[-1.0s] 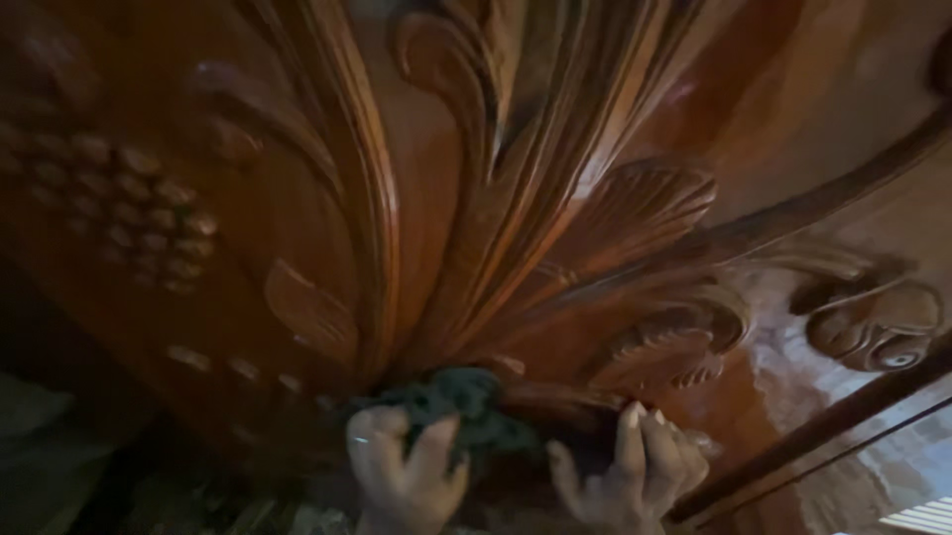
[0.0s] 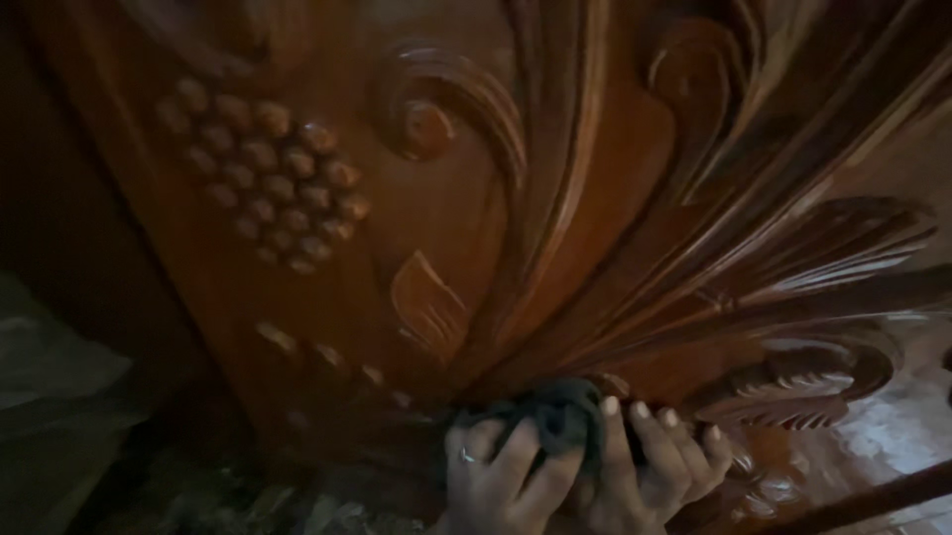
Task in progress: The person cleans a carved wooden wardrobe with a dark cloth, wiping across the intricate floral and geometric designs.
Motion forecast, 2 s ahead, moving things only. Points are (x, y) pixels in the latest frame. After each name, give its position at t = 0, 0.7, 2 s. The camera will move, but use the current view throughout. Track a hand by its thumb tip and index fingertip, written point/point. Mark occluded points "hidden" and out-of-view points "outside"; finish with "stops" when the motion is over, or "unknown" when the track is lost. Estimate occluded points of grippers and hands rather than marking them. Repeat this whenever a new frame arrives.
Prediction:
dark green cloth: (547, 421) (522, 414) (385, 357)
left hand: (558, 441)/(565, 437) (505, 432)/(514, 427) (384, 391)/(369, 357)
right hand: (579, 438)/(610, 401) (555, 439)/(594, 389) (559, 422)/(590, 371)

